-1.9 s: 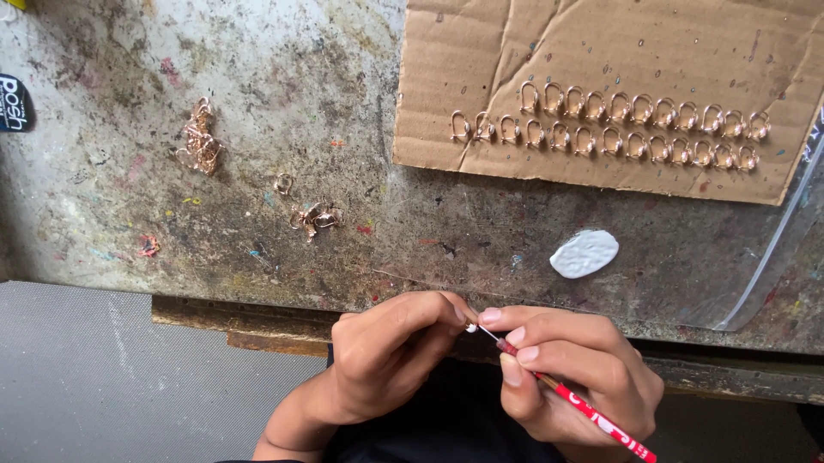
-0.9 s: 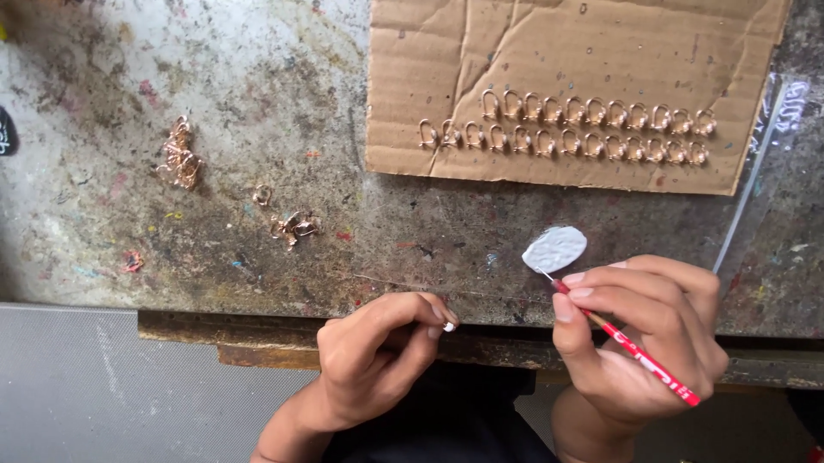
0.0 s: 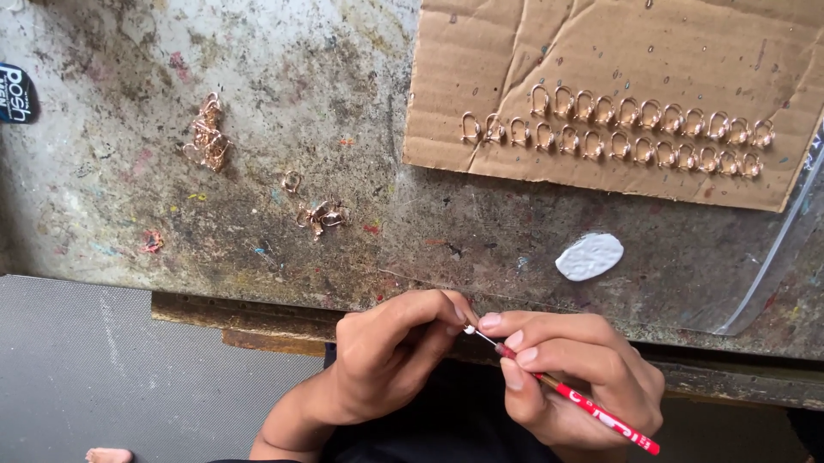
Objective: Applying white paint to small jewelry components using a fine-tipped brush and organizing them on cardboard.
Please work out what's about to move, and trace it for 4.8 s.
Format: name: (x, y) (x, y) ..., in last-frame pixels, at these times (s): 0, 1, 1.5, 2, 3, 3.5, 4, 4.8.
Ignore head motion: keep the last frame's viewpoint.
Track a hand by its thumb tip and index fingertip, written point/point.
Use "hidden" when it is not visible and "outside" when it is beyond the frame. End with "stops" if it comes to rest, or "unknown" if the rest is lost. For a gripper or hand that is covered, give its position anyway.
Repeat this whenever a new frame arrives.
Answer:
red fine-tipped brush: (566, 391) (561, 400) (559, 399) (558, 400) (659, 355) (672, 382) (561, 398) (559, 397)
right hand: (507, 351)/(523, 358) (505, 359)/(521, 363) (501, 360)/(517, 364) (502, 363)/(519, 364) (607, 292)/(612, 304) (615, 331)/(637, 337) (506, 361)/(522, 365) (505, 361)/(522, 363)

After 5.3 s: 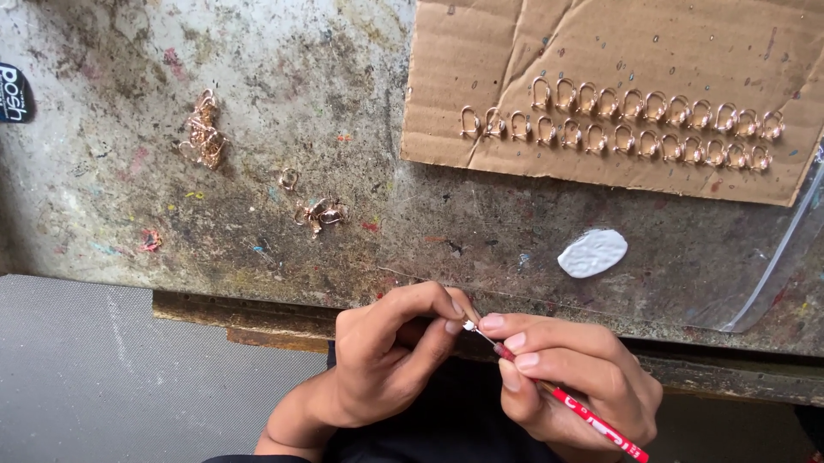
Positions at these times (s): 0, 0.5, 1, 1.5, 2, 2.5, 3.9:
red fine-tipped brush: (561, 395) (562, 395) (560, 395) (558, 397) (565, 408) (635, 432) (634, 431)
small rose-gold jewelry loop: (469, 324) (470, 325) (470, 325) (470, 325) (470, 326) (475, 327) (509, 90)
left hand: (452, 319)/(453, 312) (455, 319)/(453, 312) (455, 319)/(453, 312) (452, 319)/(453, 313) (452, 322)/(455, 321) (465, 328)/(465, 323) (509, 58)/(516, 73)
right hand: (504, 359)/(525, 362) (506, 359)/(523, 361) (505, 360)/(522, 362) (500, 365)/(521, 364) (514, 374)/(532, 374) (595, 397)/(616, 401) (595, 393)/(609, 395)

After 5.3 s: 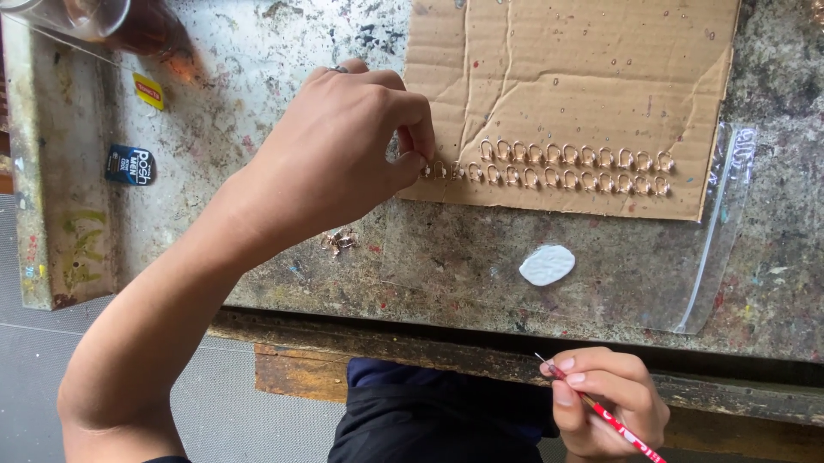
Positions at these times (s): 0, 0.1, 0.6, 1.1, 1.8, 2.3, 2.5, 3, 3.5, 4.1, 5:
red fine-tipped brush: (600, 410) (600, 411) (609, 402) (603, 398) (584, 331) (579, 330) (576, 329) (576, 331) (572, 332) (586, 335) (517, 367)
small rose-gold jewelry loop: hidden hidden hidden hidden (461, 354) (460, 348) (460, 344) (460, 343) (461, 338) (461, 332) (454, 318)
left hand: (416, 154)/(420, 160) (415, 153)/(420, 160) (355, 250)/(342, 222) (349, 260)/(358, 260) (443, 344)/(448, 352) (455, 343)/(448, 341) (452, 338)/(450, 337) (455, 336)/(451, 334) (455, 334)/(448, 332) (447, 326)/(445, 328) (440, 316)/(436, 312)
right hand: (562, 381)/(576, 382) (561, 382)/(575, 382) (579, 376)/(603, 384) (573, 372)/(586, 377) (563, 301)/(575, 319) (554, 303)/(567, 318) (552, 306)/(564, 317) (553, 309)/(565, 324) (549, 311)/(559, 323) (565, 317)/(584, 334) (478, 334)/(487, 342)

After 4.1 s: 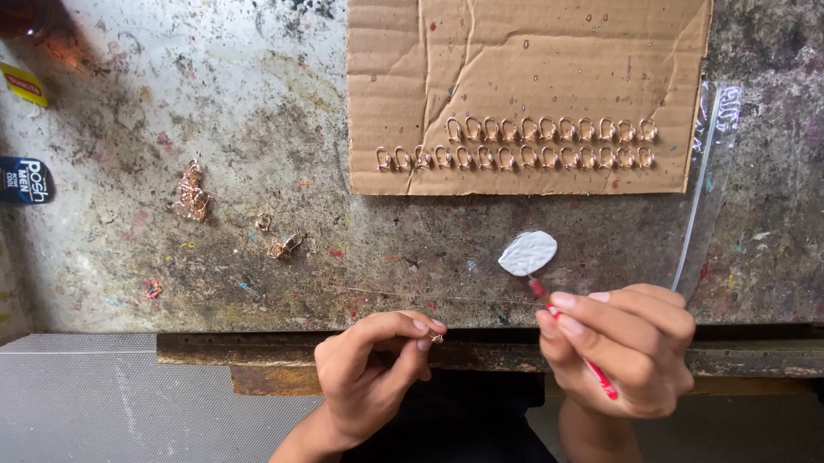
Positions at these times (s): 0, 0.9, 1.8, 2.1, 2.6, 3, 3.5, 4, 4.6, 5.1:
red fine-tipped brush: (570, 333) (500, 379) (507, 380) (527, 389) (581, 331) (590, 335) (504, 378) (497, 377) stops
small rose-gold jewelry loop: (436, 338) (428, 325) stops
left hand: (421, 333)/(419, 336) (413, 323)/(408, 321) stops
right hand: (547, 314)/(569, 332) (454, 345)/(465, 352) (460, 353)/(475, 353) (476, 363)/(497, 357) (535, 282)/(554, 297) (545, 288)/(564, 302) (456, 345)/(470, 347) (453, 344)/(464, 351) stops

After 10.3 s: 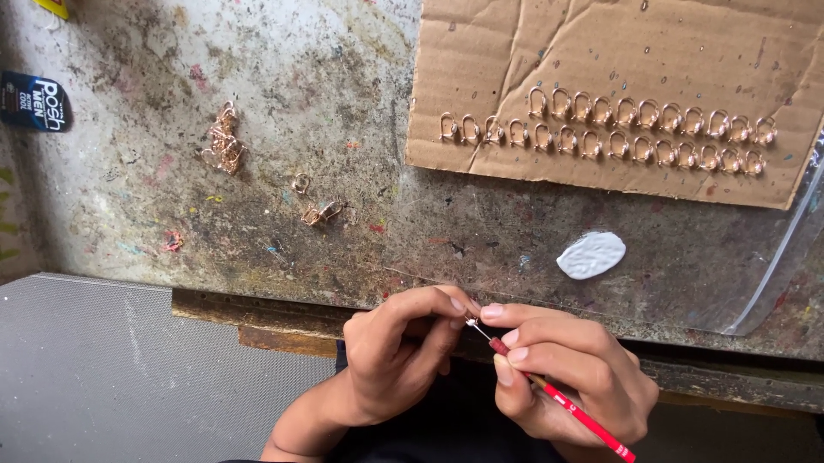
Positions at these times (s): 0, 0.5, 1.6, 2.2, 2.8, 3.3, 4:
red fine-tipped brush: (552, 392) (553, 394) (553, 391) (555, 390) (555, 386) (616, 419) (663, 435)
small rose-gold jewelry loop: (471, 320) (471, 320) (473, 319) (472, 319) (470, 323) (473, 332) (523, 119)
left hand: (455, 312)/(453, 308) (454, 315)/(453, 308) (454, 311)/(452, 310) (453, 311)/(454, 310) (452, 317)/(456, 310) (451, 319)/(462, 324) (499, 97)/(509, 114)
right hand: (505, 352)/(519, 356) (505, 355)/(519, 358) (504, 351)/(518, 354) (506, 350)/(520, 353) (506, 355)/(527, 352) (578, 385)/(601, 388) (618, 386)/(643, 388)

